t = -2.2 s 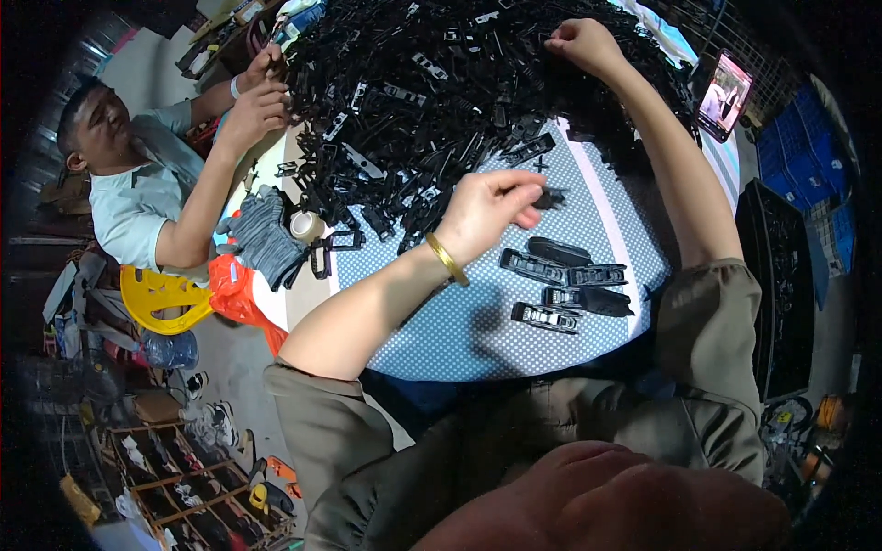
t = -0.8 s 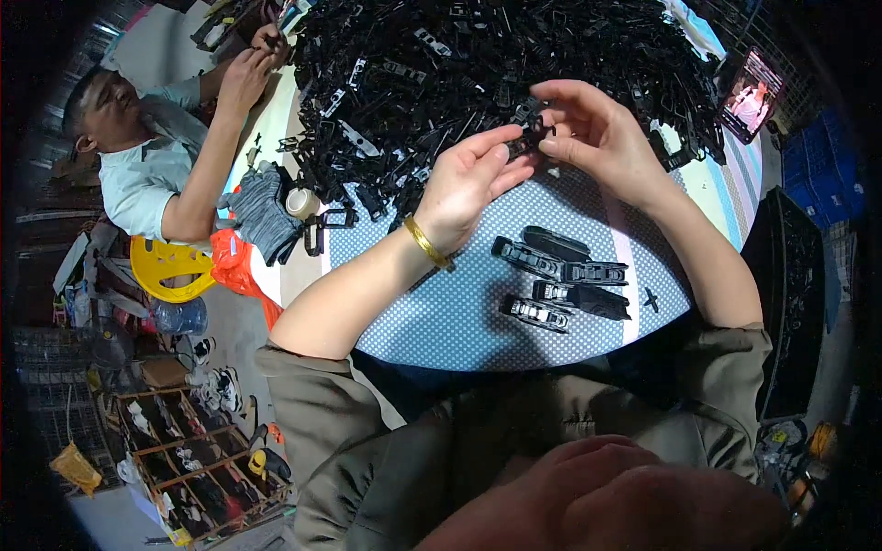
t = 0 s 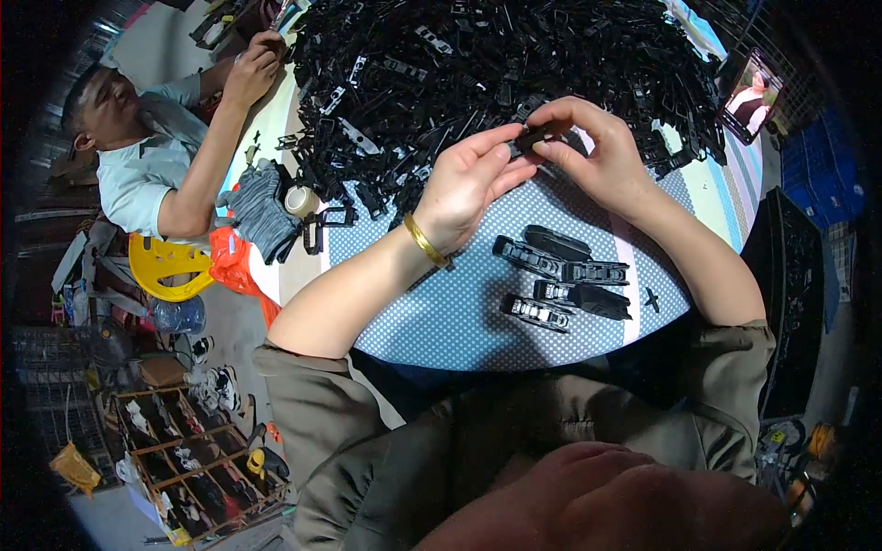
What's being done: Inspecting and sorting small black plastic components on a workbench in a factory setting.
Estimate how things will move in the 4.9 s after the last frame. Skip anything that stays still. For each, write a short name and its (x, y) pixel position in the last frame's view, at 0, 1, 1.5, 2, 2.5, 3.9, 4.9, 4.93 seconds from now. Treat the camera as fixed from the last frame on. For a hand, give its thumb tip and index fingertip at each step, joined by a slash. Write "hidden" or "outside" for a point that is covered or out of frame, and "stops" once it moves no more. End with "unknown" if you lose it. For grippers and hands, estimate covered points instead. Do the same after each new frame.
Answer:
black plastic buckle body: (525, 143) (521, 151) (547, 175) (538, 150) (533, 153) (578, 233) stops
small black plastic buckle cover: hidden hidden hidden (548, 30) (538, 148) hidden hidden hidden
left hand: (501, 144)/(516, 130) (508, 148)/(513, 122) (539, 175)/(548, 144) (510, 150)/(523, 138) (505, 148)/(517, 135) (548, 202)/(561, 183) (526, 148)/(515, 116) (523, 146)/(513, 115)
right hand: (542, 148)/(536, 121) (535, 169)/(517, 137) (546, 25)/(552, 12) (563, 49)/(552, 19) (559, 167)/(535, 138) (589, 79)/(592, 60) (564, 120)/(548, 97) (563, 122)/(547, 99)

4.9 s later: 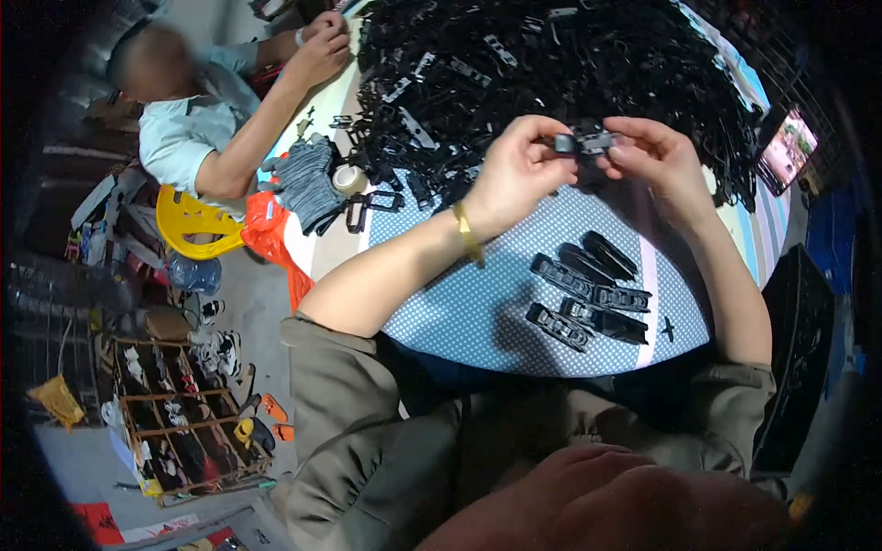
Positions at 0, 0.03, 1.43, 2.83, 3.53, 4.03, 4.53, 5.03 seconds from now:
black plastic buckle body: (584, 143) (582, 143) (569, 171) (575, 165) (568, 164) (603, 208) (611, 233) (611, 233)
left hand: (576, 169)/(570, 137) (573, 167)/(568, 136) (570, 169)/(579, 148) (564, 170)/(575, 152) (575, 172)/(576, 138) (588, 215)/(603, 184) (576, 187)/(581, 140) (577, 188)/(586, 170)
right hand: (614, 149)/(603, 125) (613, 151)/(602, 126) (598, 170)/(600, 156) (591, 167)/(593, 157) (586, 165)/(580, 155) (646, 129)/(637, 130) (646, 135)/(639, 115) (678, 130)/(684, 114)

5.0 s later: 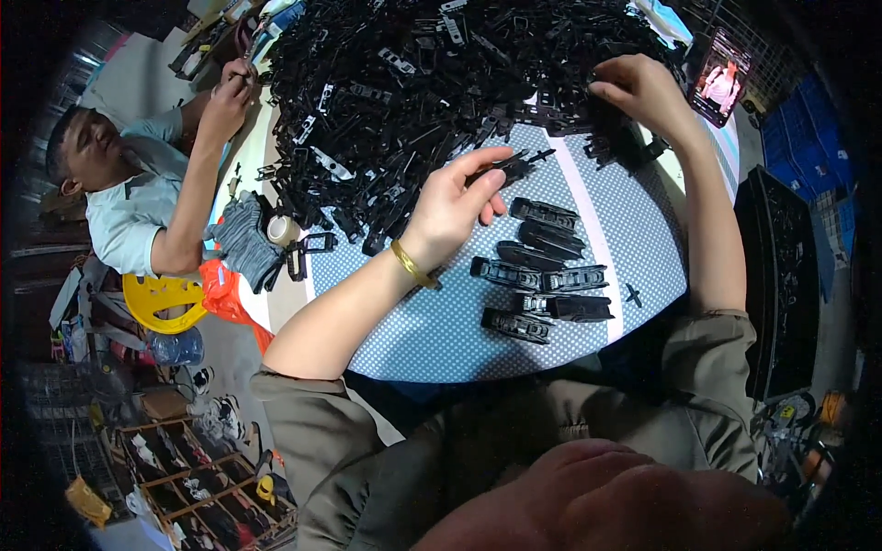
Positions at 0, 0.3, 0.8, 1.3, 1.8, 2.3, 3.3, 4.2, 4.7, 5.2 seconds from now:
black plastic buckle body: (507, 168) (502, 156) (499, 163) (490, 172) (492, 145) (489, 152) (527, 180) (503, 160) (489, 162) (546, 200)
left hand: (498, 178)/(505, 156) (485, 165)/(492, 147) (473, 157)/(493, 150) (472, 153)/(497, 142) (477, 154)/(480, 134) (482, 160)/(480, 131) (510, 186)/(521, 162) (470, 158)/(488, 145) (481, 164)/(479, 134) (529, 212)/(544, 182)
right hand: (595, 87)/(598, 68) (587, 100)/(576, 73) (522, 169)/(507, 148) (513, 176)/(493, 155) (525, 144)/(514, 122) (524, 133)/(531, 149) (438, 111)/(436, 100) (526, 166)/(507, 139) (516, 175)/(499, 139) (564, 91)/(541, 75)

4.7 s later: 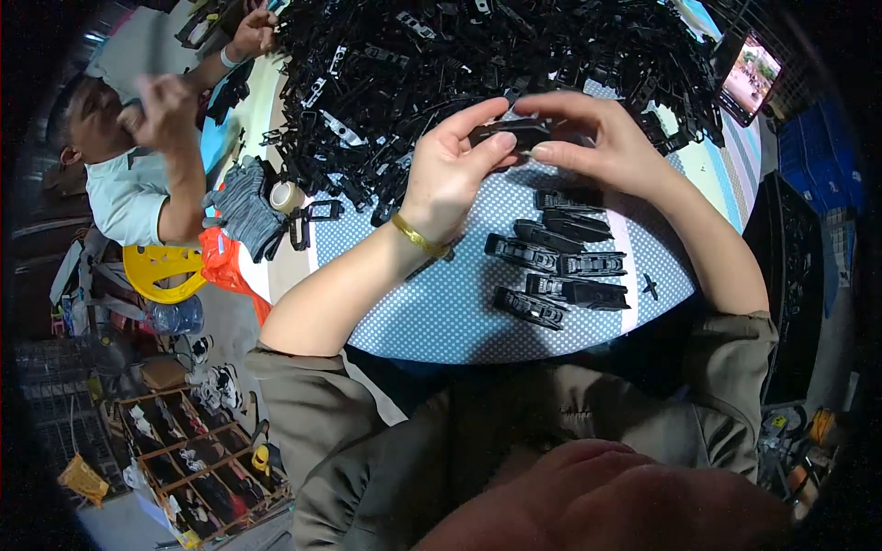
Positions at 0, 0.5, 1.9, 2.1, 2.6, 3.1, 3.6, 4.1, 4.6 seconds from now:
black plastic buckle body: (510, 135) (568, 180) (575, 215) stops
black plastic buckle body: hidden hidden (525, 122) (522, 133) (538, 134) (521, 129) (517, 136) (543, 157) (525, 135)
left hand: (503, 136)/(501, 105) (550, 190)/(568, 160) (505, 143)/(515, 117) (501, 137)/(511, 117) (499, 129)/(514, 123) (493, 126)/(510, 119) (500, 132)/(513, 116) (529, 159)/(544, 133) (501, 132)/(517, 120)
right hand: (540, 150)/(523, 111) (592, 69)/(570, 51) (624, 98)/(619, 80) (633, 122)/(626, 104) (601, 80)/(599, 70) (548, 131)/(533, 104) (540, 149)/(526, 131) (526, 75)/(503, 54) (555, 84)/(535, 57)

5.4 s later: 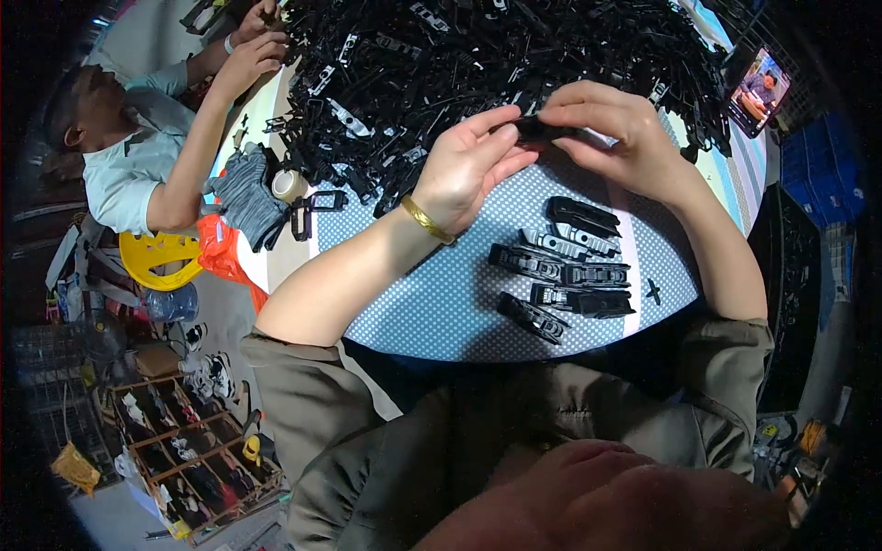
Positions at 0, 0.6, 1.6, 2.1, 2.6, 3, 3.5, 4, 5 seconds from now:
black plastic buckle body: (540, 131) (533, 133) (588, 224) stops
black plastic buckle body: hidden hidden (528, 138) (551, 160) (554, 162) (555, 169) (549, 165) (550, 170) (528, 137)
left hand: (504, 128)/(516, 112) (526, 142)/(524, 102) (518, 158)/(524, 128) (545, 175)/(555, 148) (548, 175)/(559, 152) (550, 176)/(560, 158) (542, 170)/(552, 152) (541, 173)/(550, 158) (502, 126)/(521, 122)
right hand: (566, 145)/(546, 117) (558, 139)/(544, 124) (626, 39)/(623, 28) (552, 22)/(557, 11) (545, 24)/(537, 15) (530, 55)/(522, 42) (579, 88)/(557, 75) (563, 135)/(546, 107) (548, 139)/(542, 108)

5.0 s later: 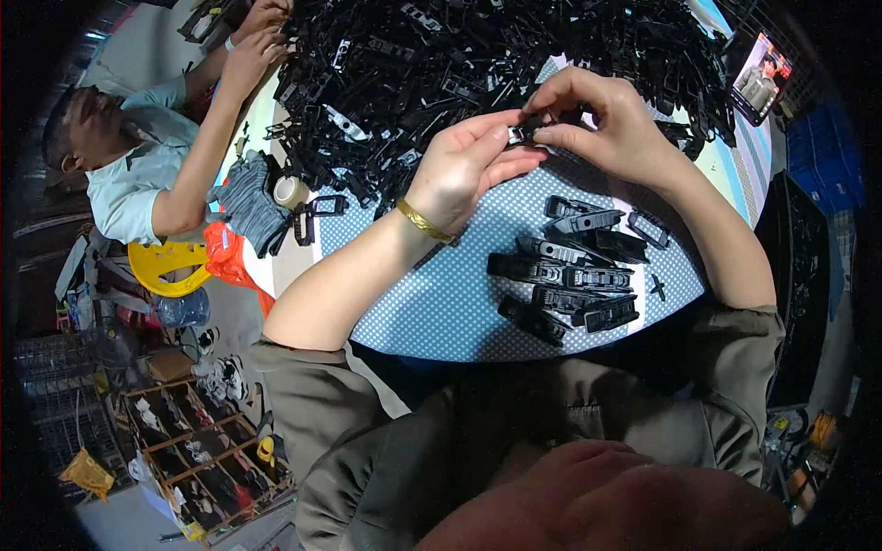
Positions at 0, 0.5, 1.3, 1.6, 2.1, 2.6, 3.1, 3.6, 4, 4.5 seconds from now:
black plastic buckle body: (525, 134) (533, 129) (514, 128) (530, 140) (536, 143) (538, 140) (546, 141) (532, 138) (529, 139) (559, 159)
small black plastic buckle cover: (648, 229) (648, 229) (648, 229) (648, 229) (559, 108) (542, 135) (547, 139) (541, 137) (539, 138) (567, 159)
left hand: (498, 124)/(518, 118) (497, 122)/(516, 104) (517, 130)/(525, 95) (516, 135)/(526, 111) (509, 133)/(531, 123) (507, 130)/(529, 123) (516, 137)/(531, 123) (522, 142)/(527, 108) (525, 146)/(523, 100) (541, 167)/(550, 131)
right hand: (545, 135)/(537, 104) (538, 140)/(523, 107) (545, 136)/(519, 105) (656, 246)/(644, 186) (567, 111)/(547, 89) (582, 132)/(547, 122) (575, 138)/(544, 126) (554, 162)/(550, 150) (577, 158)/(541, 137) (590, 76)/(574, 66)

